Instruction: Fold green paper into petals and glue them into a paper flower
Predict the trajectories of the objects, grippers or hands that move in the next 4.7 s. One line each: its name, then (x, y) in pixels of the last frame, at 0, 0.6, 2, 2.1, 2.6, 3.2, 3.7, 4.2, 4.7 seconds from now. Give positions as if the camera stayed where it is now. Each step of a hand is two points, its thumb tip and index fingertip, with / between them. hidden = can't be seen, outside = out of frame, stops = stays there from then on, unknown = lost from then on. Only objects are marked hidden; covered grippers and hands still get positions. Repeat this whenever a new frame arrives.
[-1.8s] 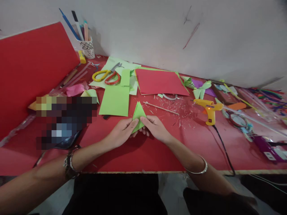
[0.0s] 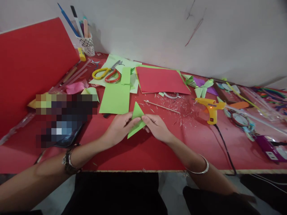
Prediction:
left hand: (139, 118)/(127, 125) (138, 116)/(128, 126) (142, 121)/(138, 129) (141, 120)/(134, 130) (137, 114)/(132, 129) (133, 115)/(134, 125) (143, 124)/(137, 130) (140, 120)/(134, 133) (140, 119)/(134, 129)
right hand: (142, 116)/(145, 127) (144, 116)/(149, 127) (141, 120)/(145, 126) (142, 119)/(147, 129) (145, 120)/(143, 109) (143, 120)/(146, 123) (141, 119)/(144, 121) (140, 120)/(143, 130) (139, 124)/(141, 134)

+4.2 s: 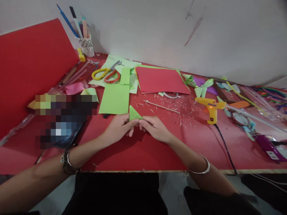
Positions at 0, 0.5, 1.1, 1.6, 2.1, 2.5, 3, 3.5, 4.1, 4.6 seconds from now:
small folded green paper petal: (134, 115) (132, 118) (132, 118) (142, 124) (141, 123) (136, 137) (147, 131) (144, 124) (139, 125) (139, 112)
left hand: (139, 120)/(133, 133) (140, 119)/(133, 129) (139, 120)/(135, 127) (140, 122)/(134, 130) (139, 123)/(133, 130) (139, 124)/(130, 133) (142, 126)/(136, 135) (138, 120)/(129, 134) (139, 120)/(127, 136) (137, 117)/(128, 134)
right hand: (140, 120)/(142, 130) (139, 124)/(141, 134) (138, 124)/(139, 132) (144, 114)/(146, 119) (141, 119)/(146, 131) (138, 129)/(143, 136) (147, 126)/(148, 131) (152, 115)/(152, 119) (137, 122)/(141, 127) (143, 114)/(145, 122)

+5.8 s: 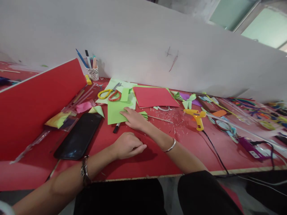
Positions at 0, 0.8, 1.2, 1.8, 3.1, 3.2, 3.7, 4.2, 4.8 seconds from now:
green rectangular paper sheet: (118, 111) (148, 143) (149, 145) (144, 144) stops
left hand: (146, 146)/(137, 152) (132, 136)/(131, 138) (141, 153)/(144, 137) (145, 153)/(143, 130) (143, 160)/(142, 130) (143, 162)/(142, 131) (142, 162)/(141, 138) (139, 165)/(141, 140) (143, 158)/(142, 139)
right hand: (126, 121)/(120, 113) (157, 156)/(150, 155) (160, 156)/(157, 159) (141, 140)/(145, 139) (141, 136)/(144, 137) stops

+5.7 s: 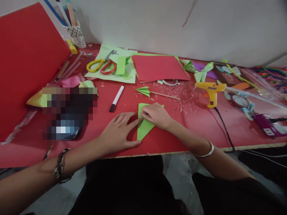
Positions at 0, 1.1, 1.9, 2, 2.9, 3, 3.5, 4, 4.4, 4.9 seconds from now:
green rectangular paper sheet: (144, 124) (145, 123) (147, 119) (148, 119) (147, 116) (146, 119) (141, 134) (141, 123) (140, 119) (140, 123)
left hand: (140, 141)/(142, 119) (121, 168)/(142, 145) (120, 170)/(142, 145) (119, 169)/(141, 145) (141, 134)/(138, 128) (142, 125)/(139, 123) (131, 118)/(136, 121) (132, 131)/(131, 128) (134, 127)/(126, 127) (130, 128)/(132, 129)
right hand: (140, 113)/(145, 115) (141, 115)/(142, 114) (154, 125)/(152, 106) (158, 120)/(157, 103) (153, 120)/(156, 122) (151, 122)/(152, 125) (156, 127)/(147, 128) (148, 131)/(145, 129) (145, 125)/(148, 125) (149, 128)/(144, 129)

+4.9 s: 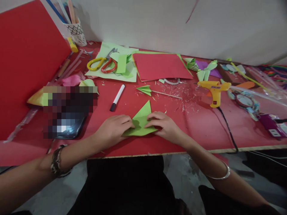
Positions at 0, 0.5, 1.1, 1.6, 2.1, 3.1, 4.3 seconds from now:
green rectangular paper sheet: (141, 122) (141, 118) (142, 117) (140, 119) (136, 120) (139, 119) (143, 106)
left hand: (131, 128)/(133, 128) (132, 125)/(127, 123) (124, 126)/(140, 127) (109, 128)/(126, 128) (109, 128)/(126, 129) (116, 130)/(127, 129) (123, 90)/(126, 91)
right hand: (150, 128)/(146, 129) (145, 122)/(151, 124) (145, 122)/(149, 123) (146, 123)/(144, 114) (137, 126)/(139, 111) (148, 127)/(144, 117) (154, 96)/(155, 103)

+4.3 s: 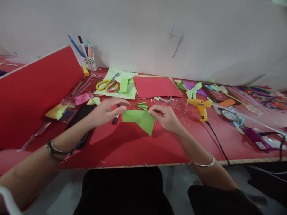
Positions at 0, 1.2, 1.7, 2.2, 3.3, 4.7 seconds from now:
green rectangular paper sheet: (140, 119) (137, 107) (142, 117) (138, 131) (132, 129) (142, 117)
left hand: (125, 107)/(127, 108) (141, 119)/(143, 117) (143, 121)/(145, 115) (139, 120)/(132, 126) (135, 119)/(136, 121) (139, 118)/(135, 124)
right hand: (149, 112)/(150, 117) (145, 109)/(146, 103) (142, 115)/(140, 109) (144, 120)/(138, 119) (140, 120)/(140, 124) (141, 120)/(141, 108)

